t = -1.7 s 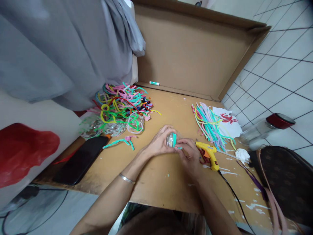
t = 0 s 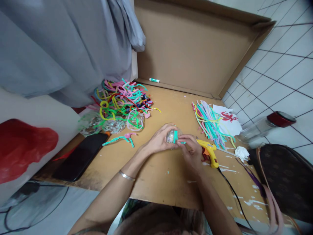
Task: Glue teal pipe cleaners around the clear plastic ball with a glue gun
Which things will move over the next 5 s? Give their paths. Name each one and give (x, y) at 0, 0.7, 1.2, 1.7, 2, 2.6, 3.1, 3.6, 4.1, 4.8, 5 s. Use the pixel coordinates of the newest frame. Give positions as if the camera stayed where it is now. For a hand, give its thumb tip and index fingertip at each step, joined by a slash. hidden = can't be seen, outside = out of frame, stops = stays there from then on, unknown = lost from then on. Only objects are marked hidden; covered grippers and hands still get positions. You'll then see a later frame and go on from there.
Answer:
clear plastic ball: (172, 137) (172, 137) (173, 140) (173, 140) (173, 139) (175, 139) (175, 139) (175, 138) (177, 143) stops
teal pipe cleaner: (176, 136) (176, 136) (175, 138) (175, 139) (176, 139) (176, 136) (174, 135) (175, 136) (178, 141) (180, 143) (179, 143)
left hand: (178, 147)/(178, 130) (179, 148)/(179, 130) (175, 149)/(179, 134) (175, 151)/(180, 134) (175, 148)/(180, 133) (178, 146)/(177, 129) (178, 145)/(175, 128) (179, 152)/(177, 128) (179, 155)/(179, 132) (179, 159)/(181, 134) (179, 158)/(181, 134)
right hand: (179, 143)/(177, 142) (180, 143)/(176, 142) (180, 141)/(177, 140) (180, 141)/(177, 140) (180, 139)/(178, 138) (186, 139)/(184, 134) (174, 147)/(179, 130) (175, 147)/(180, 129) (190, 137)/(188, 131) (186, 136)/(184, 136) (186, 137)/(184, 136)

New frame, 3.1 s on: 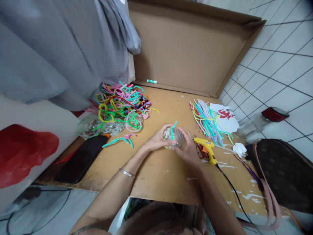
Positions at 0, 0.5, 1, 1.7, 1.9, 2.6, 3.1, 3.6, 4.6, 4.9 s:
clear plastic ball: (173, 138) (174, 137) (176, 142) (176, 144) (176, 144) (176, 144) (176, 145) (175, 145) (173, 137) (171, 136)
teal pipe cleaner: (172, 134) (173, 135) (176, 140) (178, 142) (178, 141) (177, 141) (178, 142) (178, 142) (173, 134) (171, 133)
yellow glue gun: (207, 148) (207, 148) (207, 148) (207, 148) (207, 148) (207, 148) (207, 148) (207, 148) (208, 146) (203, 130)
left hand: (176, 144)/(173, 127) (178, 150)/(175, 127) (178, 153)/(177, 131) (178, 157)/(180, 133) (178, 156)/(179, 133) (178, 157)/(179, 133) (178, 158)/(180, 133) (178, 159)/(180, 134) (176, 148)/(173, 126) (175, 145)/(172, 125)
right hand: (173, 146)/(177, 129) (174, 146)/(178, 128) (188, 135)/(186, 130) (184, 135)/(182, 135) (184, 135)/(182, 135) (185, 134)/(182, 132) (182, 135)/(181, 134) (184, 136)/(179, 136) (206, 146)/(212, 148) (201, 134)/(209, 132)

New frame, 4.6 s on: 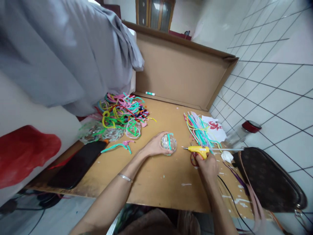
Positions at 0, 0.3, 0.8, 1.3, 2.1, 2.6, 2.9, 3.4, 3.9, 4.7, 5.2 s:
yellow glue gun: (200, 151) (195, 137) (192, 137) (189, 138) stops
right hand: (198, 153)/(204, 155) (193, 141)/(200, 140) (190, 142)/(194, 140) (188, 143)/(192, 140) (188, 144)/(192, 142) (188, 144)/(192, 144) stops

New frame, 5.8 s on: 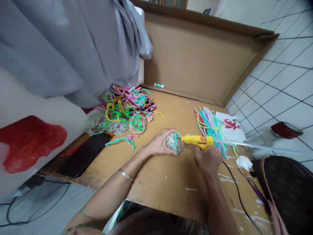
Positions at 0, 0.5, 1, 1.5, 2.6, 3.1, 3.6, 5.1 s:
yellow glue gun: (200, 141) (201, 141) (200, 141) (205, 138) (203, 144) stops
right hand: (198, 146)/(204, 147) (199, 145)/(203, 147) (199, 145)/(203, 147) (199, 141)/(204, 145) (193, 142)/(193, 141) (187, 145)/(185, 143) (184, 145)/(181, 144) (182, 147)/(180, 148)

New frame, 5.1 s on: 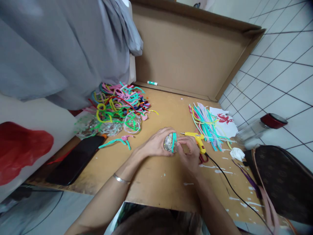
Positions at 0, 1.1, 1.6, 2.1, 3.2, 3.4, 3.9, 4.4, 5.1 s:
right hand: (178, 144)/(177, 145) (177, 145)/(176, 146) (177, 146)/(175, 147) (177, 145)/(175, 146) (179, 145)/(176, 142) (184, 142)/(181, 138) (180, 142)/(177, 141) (180, 143)/(177, 142) (186, 144)/(179, 138)

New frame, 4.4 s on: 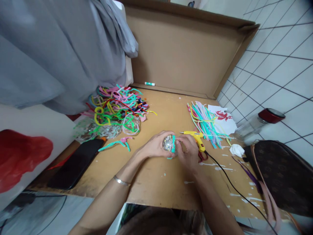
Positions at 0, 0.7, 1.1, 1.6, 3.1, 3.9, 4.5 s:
teal pipe cleaner: (174, 144) (171, 141) (172, 141) (172, 140) (171, 138) stops
teal pipe cleaner: hidden hidden hidden hidden (194, 165) (186, 180) (188, 173)
left hand: (173, 156)/(175, 136) (172, 151)/(172, 133) (172, 151)/(172, 132) (173, 152)/(173, 132) (173, 150)/(172, 130) stops
right hand: (178, 142)/(176, 142) (185, 143)/(178, 137) (184, 142)/(177, 140) (186, 140)/(182, 137) (201, 152)/(196, 145) (187, 143)/(184, 145) (192, 138)/(201, 140)

